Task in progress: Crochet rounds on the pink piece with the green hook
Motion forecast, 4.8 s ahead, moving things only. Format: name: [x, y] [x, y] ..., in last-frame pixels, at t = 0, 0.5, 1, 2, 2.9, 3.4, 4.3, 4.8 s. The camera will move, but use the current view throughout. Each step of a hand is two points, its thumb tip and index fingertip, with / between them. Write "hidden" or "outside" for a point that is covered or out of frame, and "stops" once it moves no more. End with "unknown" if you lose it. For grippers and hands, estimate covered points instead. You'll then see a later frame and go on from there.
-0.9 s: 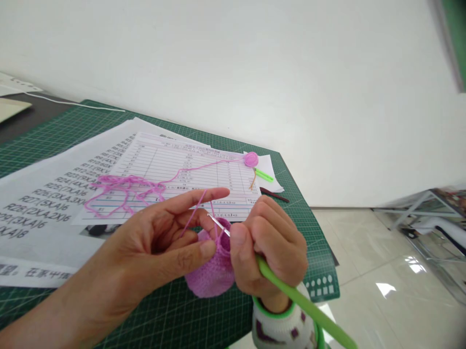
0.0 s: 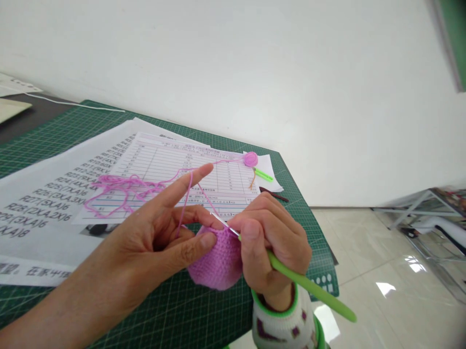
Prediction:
green crochet hook: [284, 270] [287, 255] [291, 256] [252, 278] [286, 262] [277, 259] [274, 234] [338, 249]
pink crocheted piece: [216, 260] [209, 265] [207, 268] [211, 227] [211, 253] [214, 256] [211, 156] [228, 236]
loose pink yarn: [127, 191] [128, 190] [130, 189] hidden [131, 189] [131, 189] hidden [98, 162]
left hand: [216, 232]/[210, 169] [209, 228]/[205, 175] [215, 233]/[207, 177] unknown
right hand: [247, 223]/[226, 238] [251, 226]/[227, 245] [248, 229]/[221, 250] [222, 235]/[220, 238] [256, 230]/[243, 256] [237, 215]/[235, 248] [254, 148]/[237, 186] [285, 187]/[280, 241]

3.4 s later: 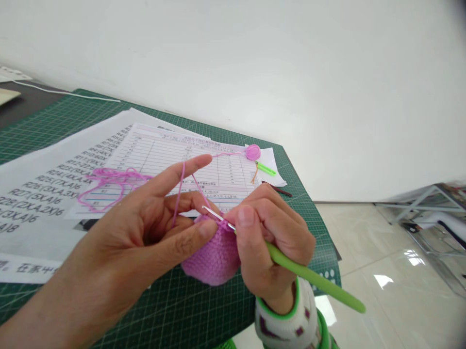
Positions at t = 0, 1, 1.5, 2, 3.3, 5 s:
green crochet hook: [282, 260] [283, 234] hidden [381, 227] hidden [331, 233]
pink crocheted piece: [213, 255] [206, 141] [227, 235] [229, 247] hidden [236, 248]
loose pink yarn: [116, 181] hidden [72, 148] [108, 150] hidden [115, 158]
left hand: [218, 224]/[207, 160] [252, 128]/[190, 78] [211, 199]/[208, 147] [221, 209]/[219, 155] unknown
right hand: [237, 211]/[236, 247] [258, 131]/[237, 178] [297, 178]/[289, 242] [330, 182]/[348, 232] unknown

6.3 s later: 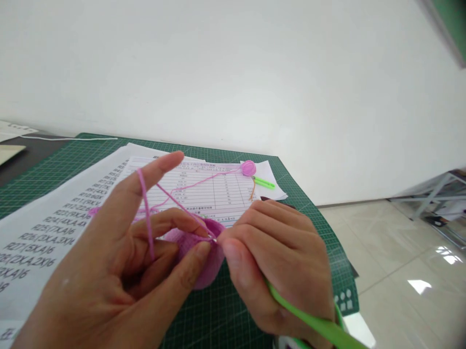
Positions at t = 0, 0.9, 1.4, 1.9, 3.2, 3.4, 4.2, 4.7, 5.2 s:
green crochet hook: [285, 302] hidden hidden [311, 302] hidden hidden hidden hidden [312, 260]
pink crocheted piece: [200, 252] [210, 290] [216, 310] [218, 305] [215, 302] [224, 313] [227, 312] [218, 276] [231, 261]
loose pink yarn: [144, 199] [105, 216] hidden hidden [120, 219] [122, 219] [119, 220] [109, 214] [107, 214]
left hand: [222, 254]/[177, 161] [183, 227]/[181, 180] unknown
right hand: [179, 262]/[206, 257] [256, 259]/[253, 304] unknown

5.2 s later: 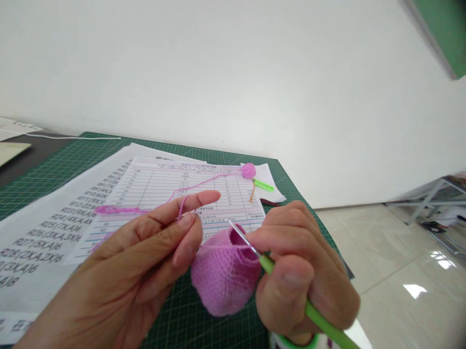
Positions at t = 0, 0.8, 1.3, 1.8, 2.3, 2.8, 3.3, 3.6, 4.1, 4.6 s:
green crochet hook: [310, 256] [309, 222] [365, 213] [333, 201] [335, 202] [318, 203] [286, 216] [293, 213] [286, 217] [291, 233]
pink crocheted piece: [236, 257] [250, 241] [307, 213] [285, 215] [284, 215] [270, 225] [239, 256] [244, 242] [237, 253] [233, 252]
loose pink yarn: [121, 212] [116, 211] [137, 213] [110, 176] [165, 200] [105, 215] [94, 215] [82, 217] [197, 202] [104, 217]

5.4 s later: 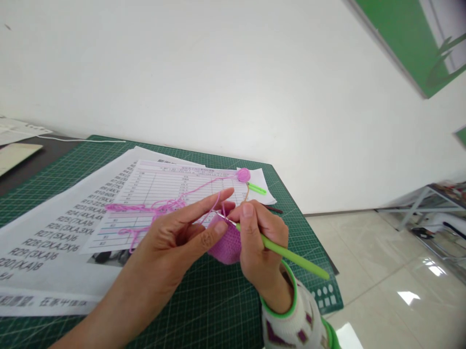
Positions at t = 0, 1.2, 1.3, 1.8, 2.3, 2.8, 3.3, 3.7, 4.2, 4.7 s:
green crochet hook: [272, 246] [264, 274] [264, 274] [275, 263] [286, 242] [294, 248] [248, 275] [262, 272] [289, 260] [274, 256]
pink crocheted piece: [226, 242] [217, 245] [218, 244] [224, 247] [227, 261] [224, 261] [206, 228] [213, 248] [215, 248] [221, 258]
left hand: [231, 224]/[229, 194] [225, 224]/[221, 196] [226, 225]/[221, 198] [217, 210]/[220, 186] [227, 242]/[229, 204] [209, 211]/[205, 187] [220, 230]/[200, 191] [215, 223]/[211, 195] [219, 221]/[215, 194] [226, 234]/[226, 201]
right hand: [241, 208]/[231, 233] [235, 218]/[233, 242] [235, 220]/[231, 238] [242, 217]/[233, 234] [248, 223]/[232, 249] [248, 233]/[233, 250] [223, 222]/[220, 238] [235, 239]/[220, 236] [249, 228]/[248, 260] [240, 220]/[236, 241]

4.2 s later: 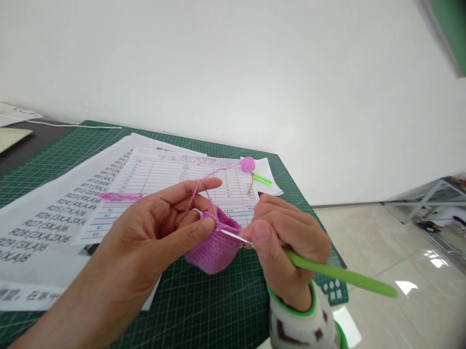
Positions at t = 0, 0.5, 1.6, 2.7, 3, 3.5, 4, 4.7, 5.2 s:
green crochet hook: [306, 264] [286, 257] [277, 283] [286, 279] [295, 275] [284, 283] [302, 274] [309, 245] [314, 252]
pink crocheted piece: [214, 244] [221, 257] [212, 251] [225, 263] [226, 261] [225, 255] [228, 266] [222, 274] [220, 271]
loose pink yarn: [124, 197] [134, 198] [127, 199] [141, 199] [141, 198] [134, 197] [138, 197] stops
left hand: [219, 214]/[216, 183] [228, 229]/[228, 191] [212, 216]/[210, 183] [236, 235]/[235, 192] [233, 233]/[221, 181] [233, 226]/[215, 167] [229, 231]/[224, 177] [224, 231]/[222, 179] [232, 234]/[226, 180]
right hand: [256, 223]/[253, 260] [245, 213]/[239, 237] [244, 232]/[242, 254] [249, 225]/[254, 257] [256, 223]/[242, 244] [246, 239]/[228, 238] [263, 224]/[239, 242] [269, 220]/[246, 251] [265, 229]/[240, 252]

